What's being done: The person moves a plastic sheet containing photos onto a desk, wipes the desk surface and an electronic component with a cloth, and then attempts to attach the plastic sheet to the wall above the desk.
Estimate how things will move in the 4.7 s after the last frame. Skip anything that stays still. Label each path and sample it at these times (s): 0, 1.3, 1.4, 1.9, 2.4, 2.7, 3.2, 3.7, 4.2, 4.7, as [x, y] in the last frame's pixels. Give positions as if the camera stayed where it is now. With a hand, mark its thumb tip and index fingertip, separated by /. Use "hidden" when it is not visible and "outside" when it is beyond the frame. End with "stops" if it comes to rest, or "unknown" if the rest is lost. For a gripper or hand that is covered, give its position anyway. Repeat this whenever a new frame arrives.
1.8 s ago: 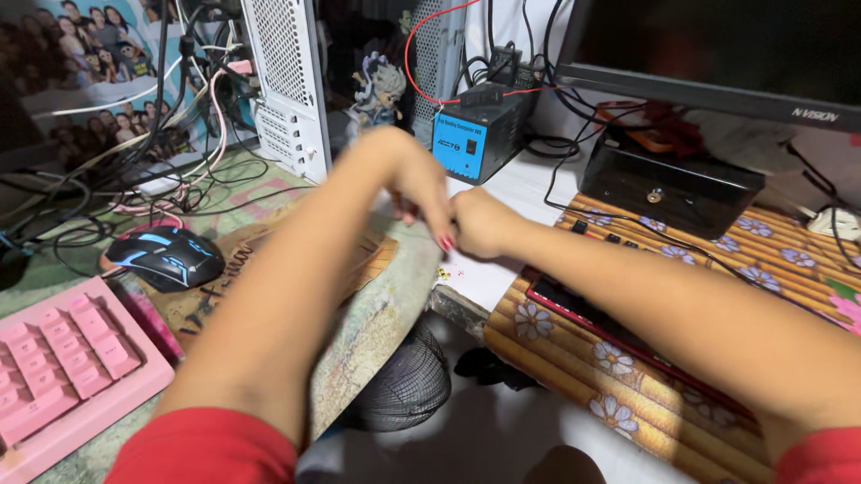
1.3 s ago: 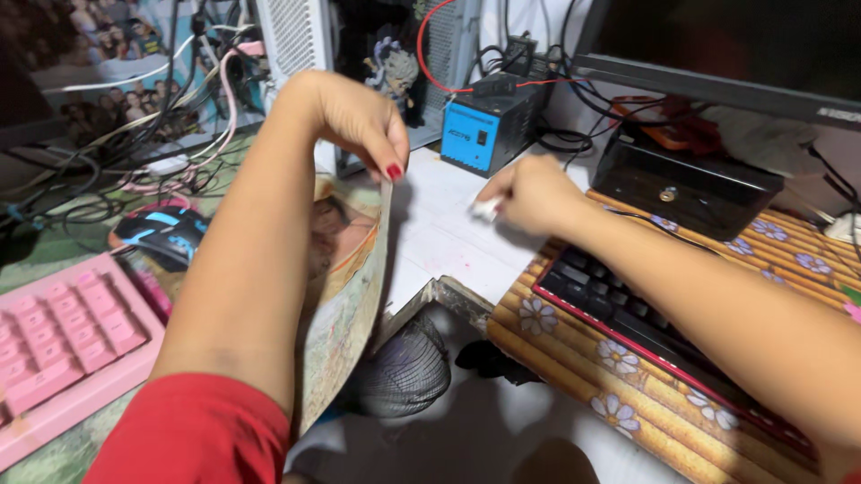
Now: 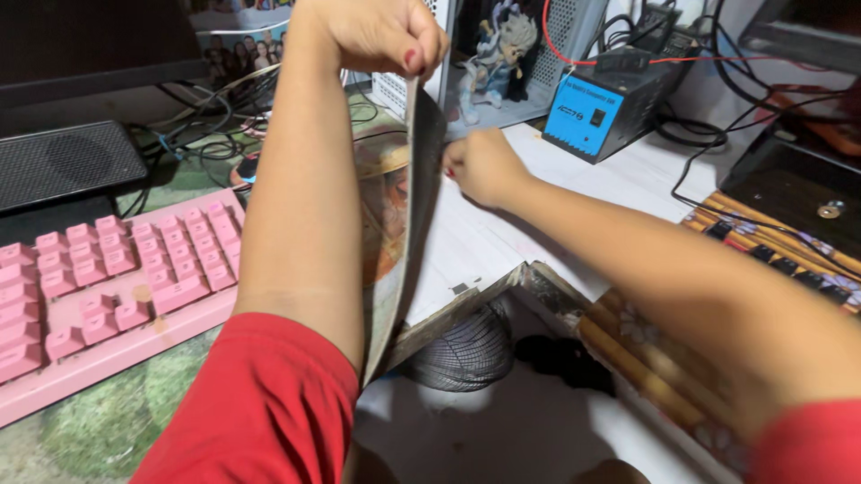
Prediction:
crumpled white wipe: hidden [457, 254] [490, 291] [468, 293] [407, 297] [417, 294] [426, 291] [444, 283] [494, 281] [596, 193]
large green printed desk mat: [387, 276] [380, 278] [378, 274] [379, 277] [376, 279] [376, 281] [374, 271] [378, 276] [388, 281] [442, 276]
left hand: [415, 65]/[422, 74] [377, 37]/[393, 52] [371, 34]/[384, 54] [372, 33]/[388, 48] [351, 27]/[369, 51] [353, 27]/[373, 48] [350, 29]/[367, 50] [363, 28]/[377, 47] [405, 37]/[417, 52] [578, 192]/[560, 189]
right hand: [458, 169]/[453, 172] [474, 252]/[454, 251] [506, 276]/[488, 282] [487, 281]/[464, 287] [430, 287]/[407, 293] [449, 285]/[395, 295] [454, 288]/[411, 298] [477, 285]/[427, 289] [529, 260]/[506, 268] [637, 198]/[616, 181]

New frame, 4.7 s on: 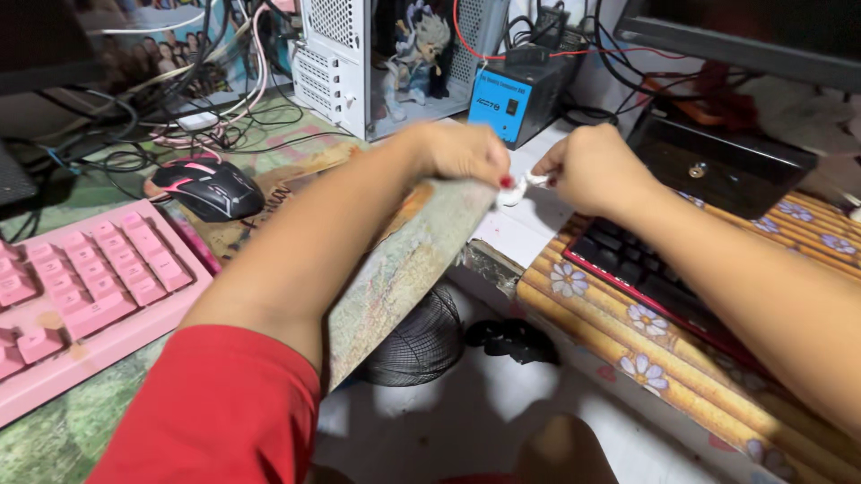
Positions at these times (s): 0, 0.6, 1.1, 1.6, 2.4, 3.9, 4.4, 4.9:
crumpled white wipe: [519, 188] [502, 246] [533, 242] [526, 223] hidden [523, 164] [498, 219] [467, 288]
left hand: [504, 190]/[489, 189] [511, 150]/[501, 148] [490, 151]/[498, 134] [455, 136]/[465, 126] [416, 109]/[430, 99] [482, 172]/[500, 158] [443, 164]/[424, 143] [476, 200]/[448, 139]
right hand: [553, 188]/[534, 176] [544, 226]/[529, 215] [557, 238]/[542, 232] [554, 224]/[550, 219] [443, 171]/[427, 174] [561, 152]/[553, 145] [504, 165]/[507, 165] [484, 206]/[484, 205]

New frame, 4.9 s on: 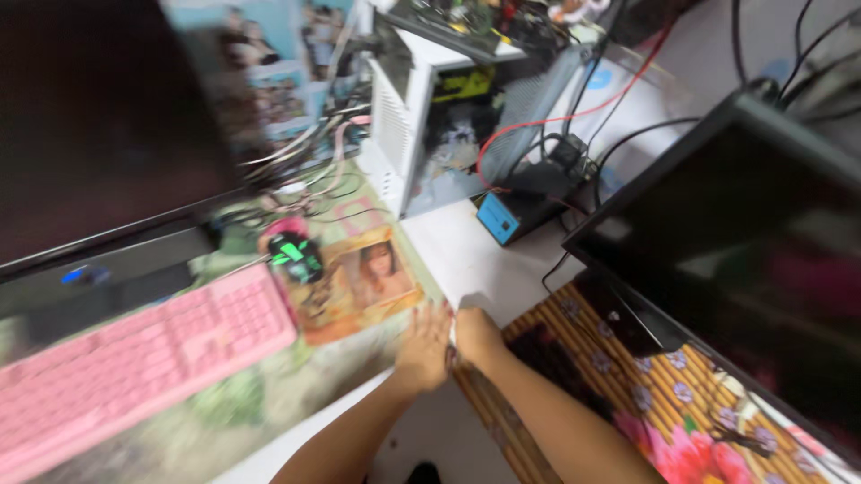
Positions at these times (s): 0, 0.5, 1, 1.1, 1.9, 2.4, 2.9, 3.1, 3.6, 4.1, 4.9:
crumpled white wipe: [427, 400] [391, 447] [368, 376] [376, 350] [379, 230] [459, 302] [403, 316] [298, 342] outside outside outside
left hand: [448, 346]/[441, 303] outside [228, 475]/[221, 434] [278, 414]/[271, 370] [388, 271]/[373, 239] [448, 346]/[452, 306] outside/[225, 448] outside outside outside outside
right hand: [461, 333]/[462, 330] [408, 458]/[401, 444] [382, 375]/[377, 365] [387, 343]/[383, 333] [397, 241]/[393, 236] [474, 310]/[472, 305] [402, 340]/[399, 339] [291, 364]/[285, 359] outside outside outside

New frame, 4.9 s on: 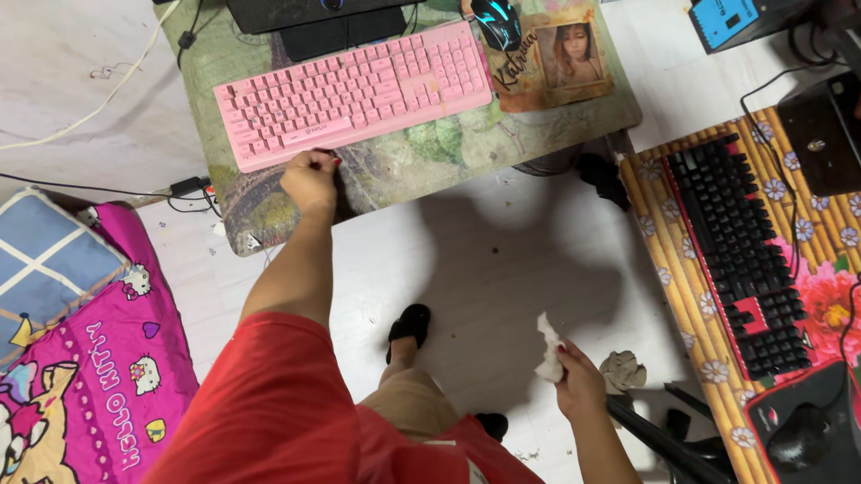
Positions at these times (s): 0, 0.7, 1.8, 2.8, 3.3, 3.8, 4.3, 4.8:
crumpled white wipe: [549, 350] [453, 281] [458, 274] [539, 328] outside outside hidden hidden
left hand: [330, 160]/[324, 159] [299, 227]/[294, 226] [283, 204]/[279, 198] [534, 310]/[537, 300] outside outside outside outside
right hand: [562, 351]/[561, 341] [464, 276]/[463, 264] [470, 270]/[471, 259] [551, 314]/[545, 295] outside outside outside outside

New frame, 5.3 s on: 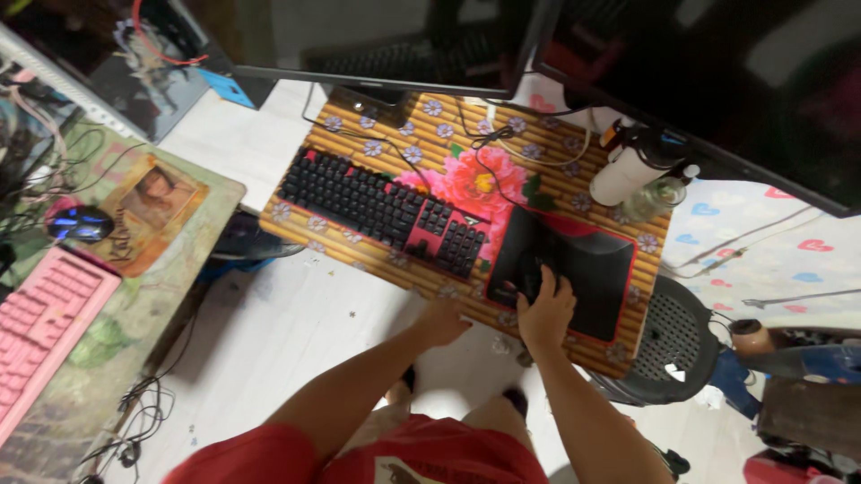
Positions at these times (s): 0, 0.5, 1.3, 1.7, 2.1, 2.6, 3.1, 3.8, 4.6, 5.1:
black wired honeycomb mouse: [534, 273] [537, 254] [528, 258] [524, 259] [522, 264] hidden hidden hidden hidden hidden
black mouse pad with red trim: [568, 272] [547, 243] [547, 243] [543, 242] [536, 243] stops
left hand: [467, 320]/[462, 310] [476, 268]/[469, 268] [473, 268]/[467, 271] [467, 269]/[464, 271] [453, 289]/[447, 292] [426, 328]/[413, 295] [199, 418]/[164, 409] [84, 366]/[69, 359] [48, 274]/[31, 263] [27, 238]/[11, 225]
right hand: [522, 296]/[548, 265] [529, 277]/[554, 242] [524, 297]/[551, 240] [523, 300]/[545, 241] [517, 268]/[544, 237] [447, 286]/[385, 308] [284, 357]/[271, 321] [179, 273]/[178, 258] [160, 71]/[155, 45] [224, 25]/[232, 26]

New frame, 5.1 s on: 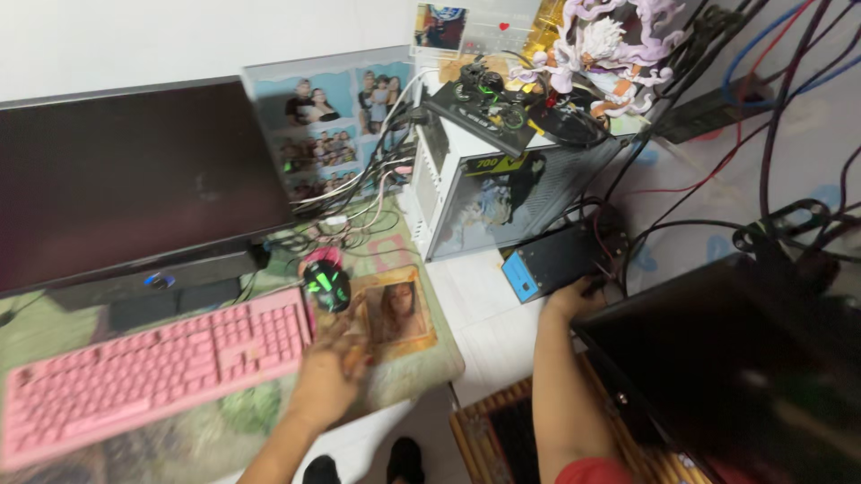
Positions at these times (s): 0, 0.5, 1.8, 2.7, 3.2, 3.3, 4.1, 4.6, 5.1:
black thin-bezel monitor: [134, 186] [134, 186] [134, 186] [134, 186] [134, 186] [134, 186] [134, 186] [124, 171] [135, 184]
left hand: [365, 360]/[364, 337] [425, 305]/[428, 281] [450, 257]/[457, 246] [346, 215]/[378, 228] [156, 316]/[168, 313] [132, 335]/[144, 339] outside outside outside
right hand: [587, 275]/[589, 275] [584, 268]/[595, 268] [548, 269]/[575, 281] [276, 278]/[318, 213] [388, 323]/[373, 311] [376, 317]/[359, 307] [297, 170]/[311, 173] [280, 164]/[280, 167] [286, 184]/[293, 184]

